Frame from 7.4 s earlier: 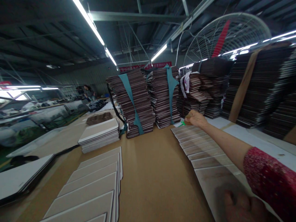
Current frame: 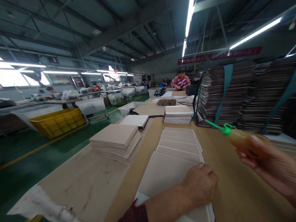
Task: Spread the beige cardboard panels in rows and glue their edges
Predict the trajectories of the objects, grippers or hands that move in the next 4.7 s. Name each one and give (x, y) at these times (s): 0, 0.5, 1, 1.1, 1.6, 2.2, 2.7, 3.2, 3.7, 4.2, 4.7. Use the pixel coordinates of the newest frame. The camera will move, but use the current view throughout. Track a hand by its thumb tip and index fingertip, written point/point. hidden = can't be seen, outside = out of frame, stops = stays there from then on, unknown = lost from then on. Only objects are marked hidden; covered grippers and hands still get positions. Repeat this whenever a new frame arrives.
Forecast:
amber glue bottle with green nozzle: (245, 142) (208, 133) (191, 125) (187, 124) (176, 123) (174, 122) (173, 122) (183, 121) (196, 122) (198, 123) (179, 122)
left hand: (216, 187)/(214, 186) (210, 176)/(202, 170) (205, 177)/(199, 172) (204, 176)/(198, 171) (206, 174)/(200, 171) (202, 169)/(200, 170) (205, 172)/(200, 170) (204, 171)/(198, 170) (202, 170)/(198, 170) (201, 170)/(198, 169) (204, 173)/(198, 169)
right hand: (246, 138)/(243, 137) (209, 127)/(209, 132) (188, 124)/(194, 123) (183, 122)/(189, 122) (173, 121)/(179, 121) (172, 122)/(177, 122) (171, 122)/(175, 121) (181, 121)/(186, 121) (194, 122)/(199, 122) (196, 122)/(201, 122) (177, 121)/(182, 121)

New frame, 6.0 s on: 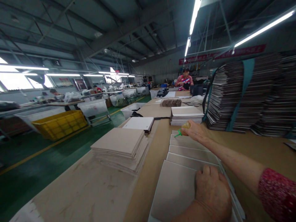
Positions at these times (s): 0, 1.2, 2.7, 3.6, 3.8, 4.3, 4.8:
amber glue bottle with green nozzle: (185, 129) (215, 130) (194, 130) (191, 136) (189, 136) (207, 135) (230, 138)
left hand: (230, 191)/(221, 181) (224, 184)/(220, 180) (226, 187)/(219, 181) (191, 203)/(193, 190) (191, 204)/(192, 191) (190, 202)/(192, 191) (188, 201)/(192, 191)
right hand: (183, 128)/(187, 127) (212, 128)/(218, 130) (192, 128)/(196, 128) (189, 134)/(193, 134) (186, 134)/(191, 134) (204, 134)/(209, 133) (226, 135)/(231, 136)

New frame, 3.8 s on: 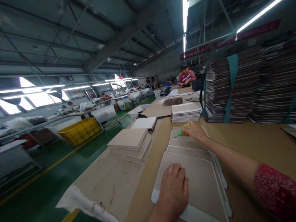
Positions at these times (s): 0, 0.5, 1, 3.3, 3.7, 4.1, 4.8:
amber glue bottle with green nozzle: (185, 129) (201, 128) (221, 128) (199, 131) (183, 133) (189, 132) (198, 132)
right hand: (183, 128)/(187, 128) (197, 127)/(203, 126) (217, 126)/(223, 126) (195, 129)/(199, 129) (180, 132)/(185, 131) (185, 132)/(190, 130) (193, 131)/(199, 131)

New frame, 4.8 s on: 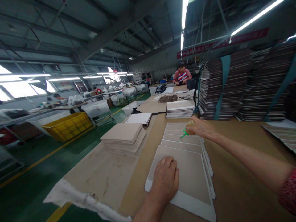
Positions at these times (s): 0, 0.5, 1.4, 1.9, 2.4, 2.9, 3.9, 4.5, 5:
amber glue bottle with green nozzle: (191, 128) (210, 129) (187, 128) (201, 129) (194, 131) (177, 136) (211, 137) (209, 138) (182, 134)
right hand: (186, 127)/(192, 126) (206, 126)/(211, 126) (184, 126)/(189, 126) (197, 127)/(202, 127) (191, 127)/(194, 128) (175, 135)/(178, 132) (207, 137)/(211, 135) (204, 136)/(209, 135) (179, 134)/(183, 132)

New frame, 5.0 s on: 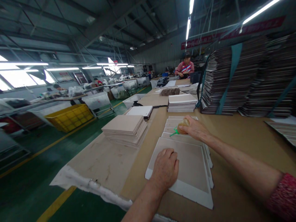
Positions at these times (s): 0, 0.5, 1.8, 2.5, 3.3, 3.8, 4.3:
amber glue bottle with green nozzle: (183, 127) (198, 128) (178, 133) (192, 134) (210, 137) (189, 137) (220, 140)
left hand: (177, 161)/(178, 157) (177, 161)/(178, 157) (177, 162)/(177, 163) stops
right hand: (180, 126)/(184, 125) (193, 126)/(198, 125) (174, 132)/(180, 131) (187, 133)/(192, 132) (206, 136)/(210, 135) (187, 135)/(191, 134) (216, 138)/(220, 137)

